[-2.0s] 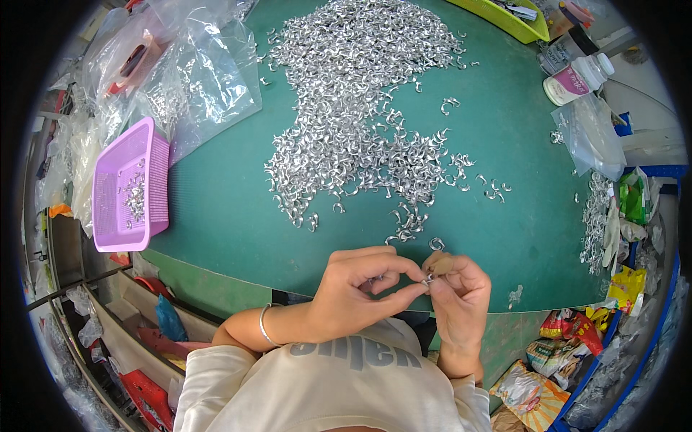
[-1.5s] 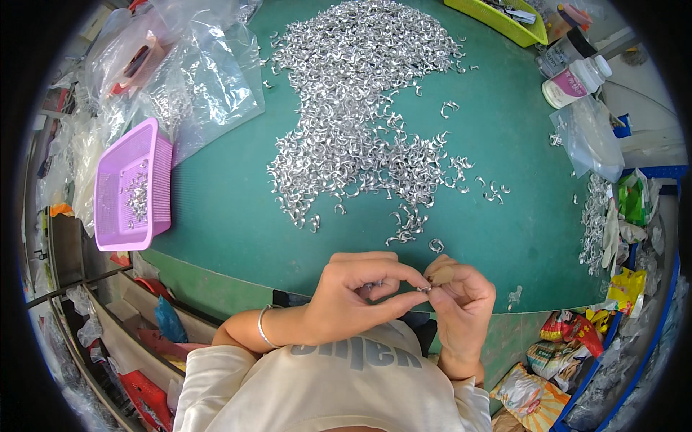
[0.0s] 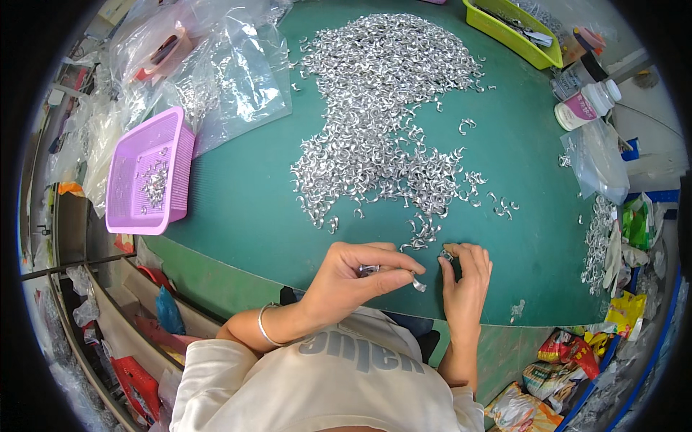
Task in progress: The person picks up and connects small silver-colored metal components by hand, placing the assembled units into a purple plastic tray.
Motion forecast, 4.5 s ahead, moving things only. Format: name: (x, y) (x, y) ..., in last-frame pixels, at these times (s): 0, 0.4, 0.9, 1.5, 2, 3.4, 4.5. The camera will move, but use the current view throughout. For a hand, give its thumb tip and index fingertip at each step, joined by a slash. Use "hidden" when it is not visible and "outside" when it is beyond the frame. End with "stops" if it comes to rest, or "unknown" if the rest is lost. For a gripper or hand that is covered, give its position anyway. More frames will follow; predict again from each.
handful of silver metal components: (369, 270) (363, 283) (360, 291) (365, 254) (373, 280) (360, 317) hidden
small curved silver clasp: (418, 285) (422, 293) (421, 298) (396, 263) hidden hidden hidden
small curved silver clasp: (446, 255) (446, 250) (447, 252) (433, 268) (414, 287) (415, 301) (433, 304)
left hand: (408, 277)/(418, 271) (409, 291)/(421, 278) (409, 300)/(421, 286) (388, 253)/(398, 252) (401, 284)/(412, 276) (402, 308)/(412, 292) (407, 313)/(413, 297)
right hand: (445, 261)/(453, 246) (444, 253)/(451, 244) (446, 252)/(453, 247) (449, 251)/(452, 248) (423, 282)/(432, 267) (408, 303)/(433, 294) (421, 303)/(443, 305)

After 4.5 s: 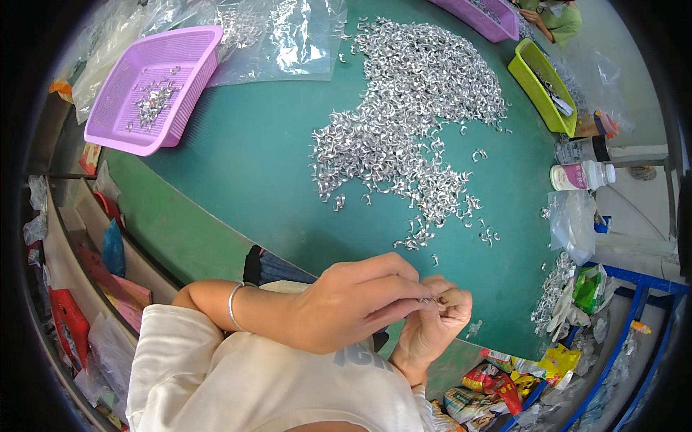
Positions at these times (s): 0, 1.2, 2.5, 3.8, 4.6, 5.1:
handful of silver metal components: hidden (366, 277) hidden (362, 263) (361, 270) (357, 271)
small curved silver clasp: (432, 301) (417, 285) (404, 262) hidden hidden hidden
left hand: (411, 304)/(428, 289) (397, 292)/(407, 277) (396, 257)/(402, 256) (399, 278)/(412, 265) (399, 288)/(412, 277) (395, 288)/(407, 277)
right hand: (417, 298)/(436, 304) (417, 283)/(432, 295) (425, 273)/(442, 268) (406, 281)/(415, 267) (406, 284)/(412, 270) (404, 285)/(409, 269)

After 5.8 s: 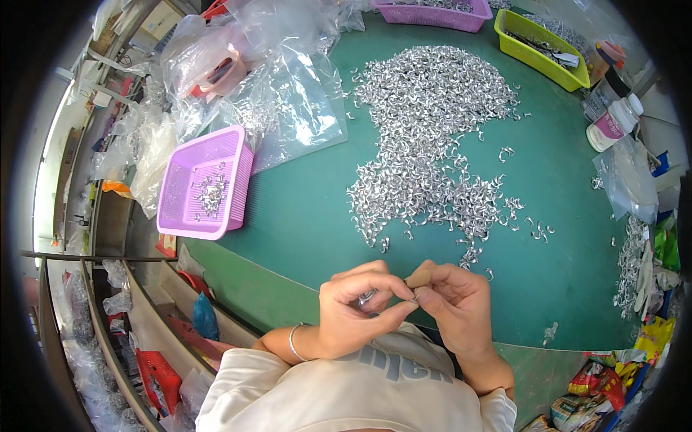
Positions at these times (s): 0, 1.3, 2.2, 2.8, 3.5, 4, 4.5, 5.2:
handful of silver metal components: (367, 297) (364, 307) (409, 283) (413, 283) (418, 283) (419, 181) hidden hidden
small curved silver clasp: (415, 299) (411, 305) (422, 271) hidden hidden hidden hidden hidden
small curved silver clasp: hidden hidden (478, 251) (476, 257) (463, 285) hidden hidden hidden
left hand: (410, 304)/(410, 292) (405, 312)/(406, 298) (417, 265)/(423, 271) (441, 271)/(452, 276) (453, 290)/(458, 277) (455, 184)/(452, 185) (495, 90)/(501, 94) (448, 282)/(454, 285)
right hand: (416, 293)/(408, 283) (410, 311)/(423, 299) (486, 265)/(491, 249) (482, 260)/(486, 253) (466, 293)/(475, 283) (480, 276)/(485, 263) (492, 281)/(502, 270) (504, 279)/(512, 270)

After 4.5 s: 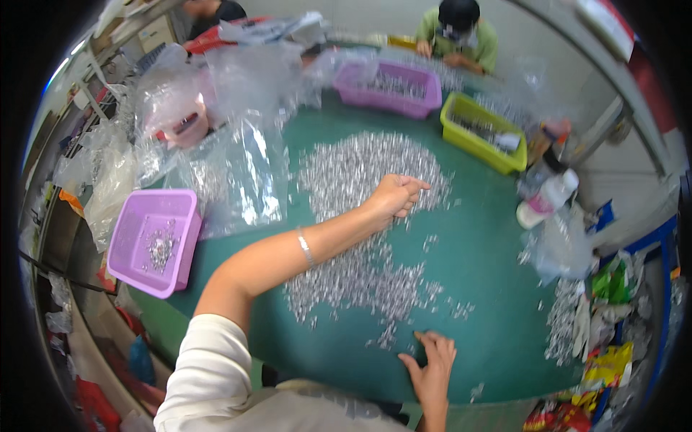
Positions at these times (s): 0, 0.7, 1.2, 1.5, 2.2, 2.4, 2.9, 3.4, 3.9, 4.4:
handful of silver metal components: hidden hidden (354, 363) (351, 365) (344, 371) (345, 376) (337, 357) (348, 350) (348, 364) (347, 367)
small curved silver clasp: hidden (409, 346) (397, 363) (395, 367) (391, 370) (390, 369) (352, 349) hidden hidden hidden
small curved silver clasp: hidden hidden hidden hidden hidden hidden hidden (387, 358) (384, 370) (381, 373)
left hand: (420, 183)/(426, 184) (367, 356)/(374, 358) (384, 374)/(385, 358) (385, 376)/(387, 366) (378, 377)/(382, 366) (378, 381)/(384, 369) (347, 337)/(349, 347) (365, 356)/(375, 349) (371, 372)/(377, 366) (370, 376)/(378, 368)
right hand: (411, 352)/(419, 343) (422, 350)/(429, 342) (404, 359)/(403, 352) (397, 367)/(401, 359) (389, 373)/(396, 369) (387, 375)/(393, 370) (410, 354)/(415, 343) (386, 363)/(391, 356) (381, 375)/(391, 365) (378, 379)/(388, 368)

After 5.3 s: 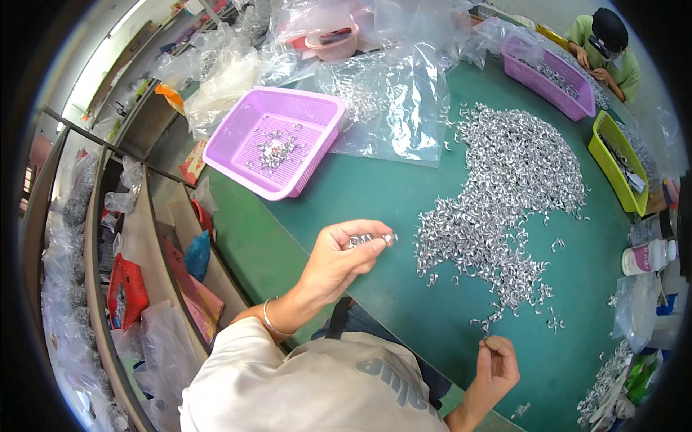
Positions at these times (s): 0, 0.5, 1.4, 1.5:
handful of silver metal components: (360, 241) (434, 311) (427, 335) (427, 334)
small curved silver clasp: (483, 341) (462, 328) (469, 338) (471, 340)
left hand: (386, 249)/(395, 240) (453, 323)/(462, 318) (459, 344)/(471, 332) (459, 343)/(471, 331)
right hand: (479, 350)/(487, 341) (452, 333)/(468, 323) (463, 338)/(477, 332) (462, 339)/(476, 332)

